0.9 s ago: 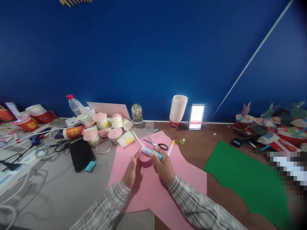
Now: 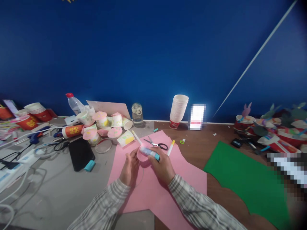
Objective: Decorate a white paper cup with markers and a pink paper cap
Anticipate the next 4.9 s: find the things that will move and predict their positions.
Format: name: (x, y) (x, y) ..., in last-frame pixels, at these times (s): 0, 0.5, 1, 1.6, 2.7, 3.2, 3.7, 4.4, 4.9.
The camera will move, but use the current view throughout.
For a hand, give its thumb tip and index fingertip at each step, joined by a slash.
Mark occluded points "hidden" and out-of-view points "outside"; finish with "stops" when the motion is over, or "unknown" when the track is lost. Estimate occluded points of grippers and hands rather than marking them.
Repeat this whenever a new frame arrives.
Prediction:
blue and white glue stick: (150, 153) (148, 155) (146, 160) (150, 154) hidden (144, 160) (151, 153) (150, 154) (149, 152)
left hand: (128, 153)/(140, 147) (127, 153)/(140, 146) (126, 152)/(140, 147) (130, 155)/(144, 146) (131, 158)/(141, 147) (121, 146)/(139, 146) (131, 155)/(142, 147) (128, 154)/(142, 146) (127, 152)/(142, 145)
right hand: (150, 155)/(148, 150) (147, 158)/(145, 151) (147, 161)/(143, 153) (150, 155)/(148, 152) unknown

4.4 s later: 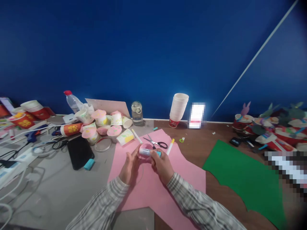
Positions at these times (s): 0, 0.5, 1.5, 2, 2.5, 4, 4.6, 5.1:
right hand: (152, 150)/(150, 154) (149, 155)/(147, 148) (153, 149)/(151, 153) (146, 158)/(146, 154) (148, 155)/(148, 149) (151, 151)/(151, 151) (148, 154)/(149, 150) (149, 156)/(144, 151)

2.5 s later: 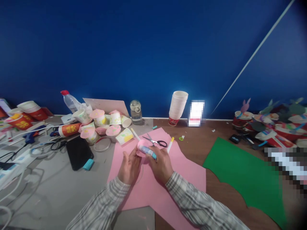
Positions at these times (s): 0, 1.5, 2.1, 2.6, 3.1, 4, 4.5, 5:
right hand: (148, 154)/(147, 149) (151, 151)/(150, 150) (147, 153)/(148, 149) (149, 155)/(144, 150) (152, 149)/(151, 149) unknown

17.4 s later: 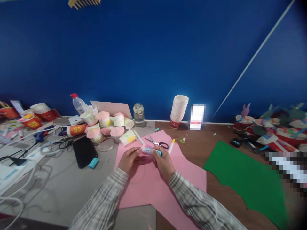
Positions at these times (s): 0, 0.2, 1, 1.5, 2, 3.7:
blue and white glue stick: (152, 151) (152, 151) (156, 144) (154, 129) hidden (146, 126)
pink paper circle: (144, 152) (144, 151) (141, 148) (139, 150) (138, 150) (146, 153)
left hand: (141, 151)/(143, 149) (140, 151)/(138, 152) (136, 147)/(135, 150) (133, 149)/(135, 149) (132, 148)/(134, 148) (132, 148)/(136, 151)

